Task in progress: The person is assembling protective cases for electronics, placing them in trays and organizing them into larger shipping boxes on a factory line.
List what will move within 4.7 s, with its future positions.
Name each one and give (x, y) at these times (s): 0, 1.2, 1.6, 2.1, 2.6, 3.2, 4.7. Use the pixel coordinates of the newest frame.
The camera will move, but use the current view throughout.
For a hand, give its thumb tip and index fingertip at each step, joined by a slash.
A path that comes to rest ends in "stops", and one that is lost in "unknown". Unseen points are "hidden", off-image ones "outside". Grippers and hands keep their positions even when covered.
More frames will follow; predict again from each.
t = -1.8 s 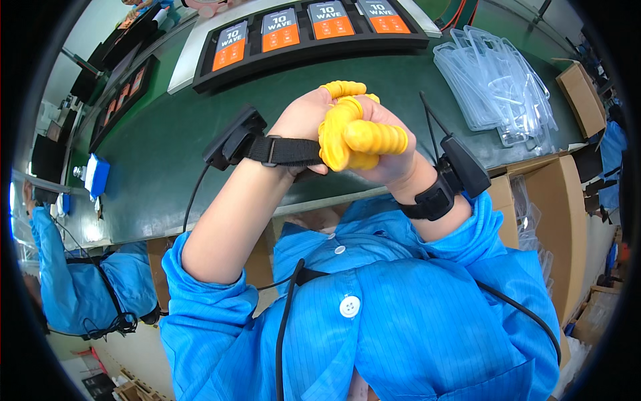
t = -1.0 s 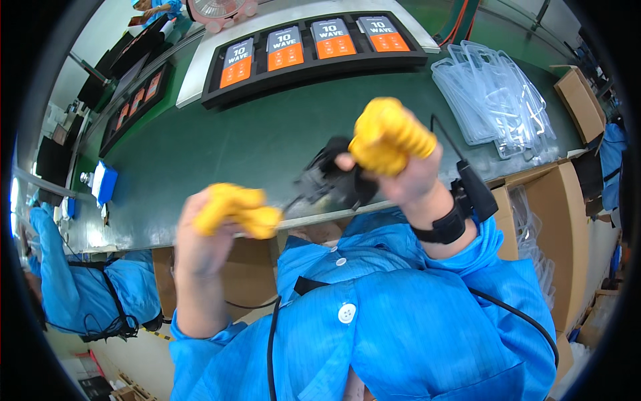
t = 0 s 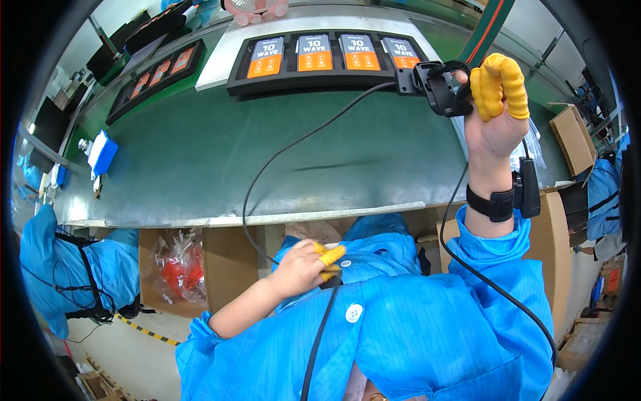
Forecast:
left hand: (327, 272)/(338, 256) (265, 245)/(295, 255) unknown
right hand: (516, 76)/(498, 56) (318, 301)/(313, 294) (355, 285)/(351, 280) (486, 227)/(481, 220) (407, 230)/(407, 227) (493, 233)/(494, 226) (353, 237)/(358, 230)

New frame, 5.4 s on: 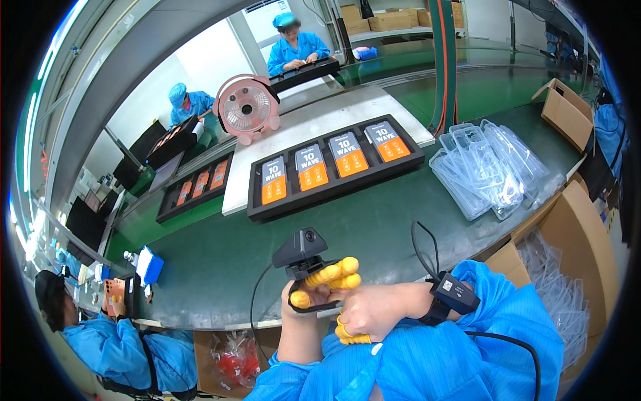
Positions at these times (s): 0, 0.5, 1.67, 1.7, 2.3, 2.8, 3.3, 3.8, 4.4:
black foam tray of orange phones: (196, 187) (196, 187) (199, 186) (199, 185) (200, 199) (231, 241) (262, 254) stops
orange phone with printed screen film: (219, 174) (219, 174) (222, 175) (222, 174) (200, 187) (252, 233) (309, 237) (324, 250) (324, 250)
left hand: (285, 298)/(329, 265) (305, 239)/(321, 199) (230, 198)/(225, 192) (229, 197)/(223, 191) (204, 212)/(198, 201) (257, 299)/(242, 280) (329, 286)/(320, 275) (346, 190)/(339, 172) (371, 216)/(373, 191)
right hand: (357, 335)/(360, 327) (349, 340)/(350, 334) (424, 246)/(424, 231) (423, 245)/(423, 230) (415, 237)/(414, 225) (411, 234)/(411, 223) (407, 235)/(407, 224) (407, 234)/(408, 223) (399, 232)/(398, 226)

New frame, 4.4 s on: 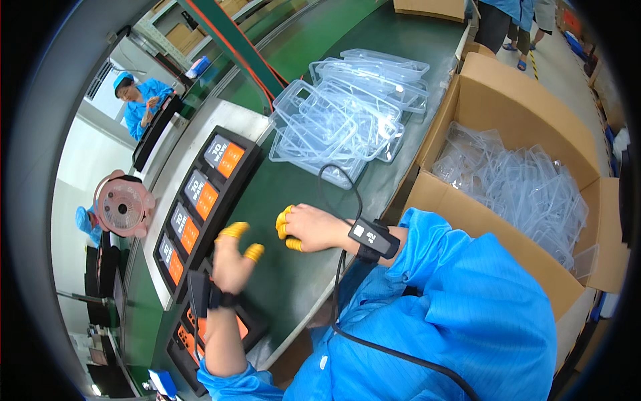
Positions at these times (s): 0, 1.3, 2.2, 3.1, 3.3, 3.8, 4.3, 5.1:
left hand: (253, 245)/(239, 223) (322, 283)/(303, 268) (304, 286)/(297, 248) (214, 262)/(207, 241) (171, 255)/(159, 231) (188, 284)/(183, 261) (271, 296)/(262, 272) (351, 295)/(353, 286)
right hand: (291, 240)/(288, 234) (262, 236)/(253, 231) (325, 277)/(323, 262) (398, 281)/(395, 268) (373, 324)/(366, 315) (616, 215)/(621, 159) unknown

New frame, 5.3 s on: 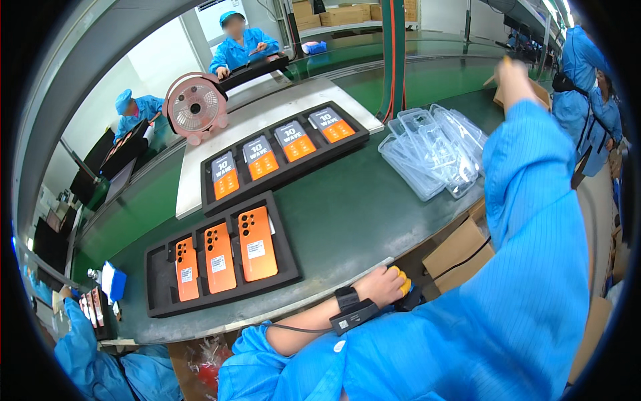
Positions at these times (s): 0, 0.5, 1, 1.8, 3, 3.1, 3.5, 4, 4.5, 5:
left hand: (394, 290)/(402, 283) (376, 269)/(385, 258) (351, 215)/(356, 201) (354, 255)/(355, 239) (370, 285)/(374, 269) (378, 286)/(380, 272) (384, 307)/(383, 296) (352, 278)/(351, 260) (411, 315)/(420, 269) (256, 261)/(249, 245)
right hand: (417, 39)/(410, 21) (528, 148)/(516, 119) (308, 183)/(315, 168) (359, 278)/(355, 263) (359, 281)/(340, 269) (350, 271)/(337, 240) (362, 258)/(334, 245) (415, 213)/(420, 194) (372, 243)/(366, 218) (439, 160)/(444, 140)

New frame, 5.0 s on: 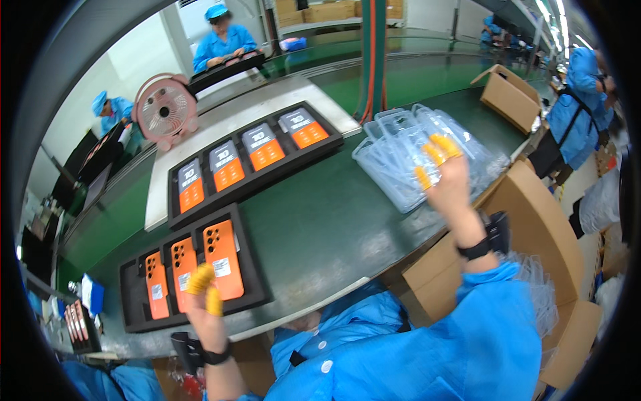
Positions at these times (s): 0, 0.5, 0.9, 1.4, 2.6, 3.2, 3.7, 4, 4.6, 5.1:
orange phone with printed screen film: (222, 261) (222, 261) (222, 257) (227, 256) (363, 252) (343, 256) (328, 269) (338, 259) (332, 260) (295, 271)
clear plastic phone case: hidden (441, 157) (346, 226) (347, 248) (354, 236) (342, 257) (320, 270) (336, 260) (332, 261) (297, 271)
left hand: (217, 285)/(209, 267) (217, 260)/(202, 256) (234, 275)/(208, 270) (217, 264)/(212, 253) (320, 275)/(308, 229) (329, 300)/(287, 245) (307, 289)/(295, 271) (319, 284)/(304, 273) (310, 278)/(297, 270) (337, 298)/(324, 265)
right hand: (418, 168)/(424, 147) (429, 134)/(437, 134) (371, 202)/(369, 193) (349, 235)/(342, 219) (370, 264)/(356, 255) (344, 277)/(339, 223) (330, 293)/(325, 224) (323, 261)/(319, 227) (336, 263)/(337, 231) (315, 280)/(320, 252)

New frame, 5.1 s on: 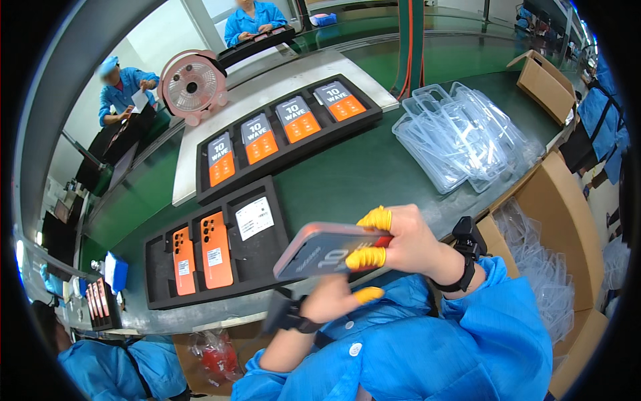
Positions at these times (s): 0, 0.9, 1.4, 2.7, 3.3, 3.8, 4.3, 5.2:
orange phone with printed screen film: (334, 251) (328, 236) (295, 225) (256, 233) stops
clear plastic phone case: (334, 251) (328, 236) (295, 225) (256, 233) stops
left hand: (370, 280)/(359, 245) (337, 269)/(331, 262) (282, 267)/(285, 249) (301, 166)/(303, 152) (318, 164)/(314, 153) (211, 152)/(227, 128) (259, 246)/(254, 228) (376, 329)/(390, 288)
right hand: (352, 261)/(359, 231) (333, 252)/(343, 229) (303, 240)/(308, 211) (294, 284)/(296, 258) (294, 296)/(285, 278) (300, 300)/(293, 282) (428, 190)/(434, 168) (331, 253)/(315, 233)

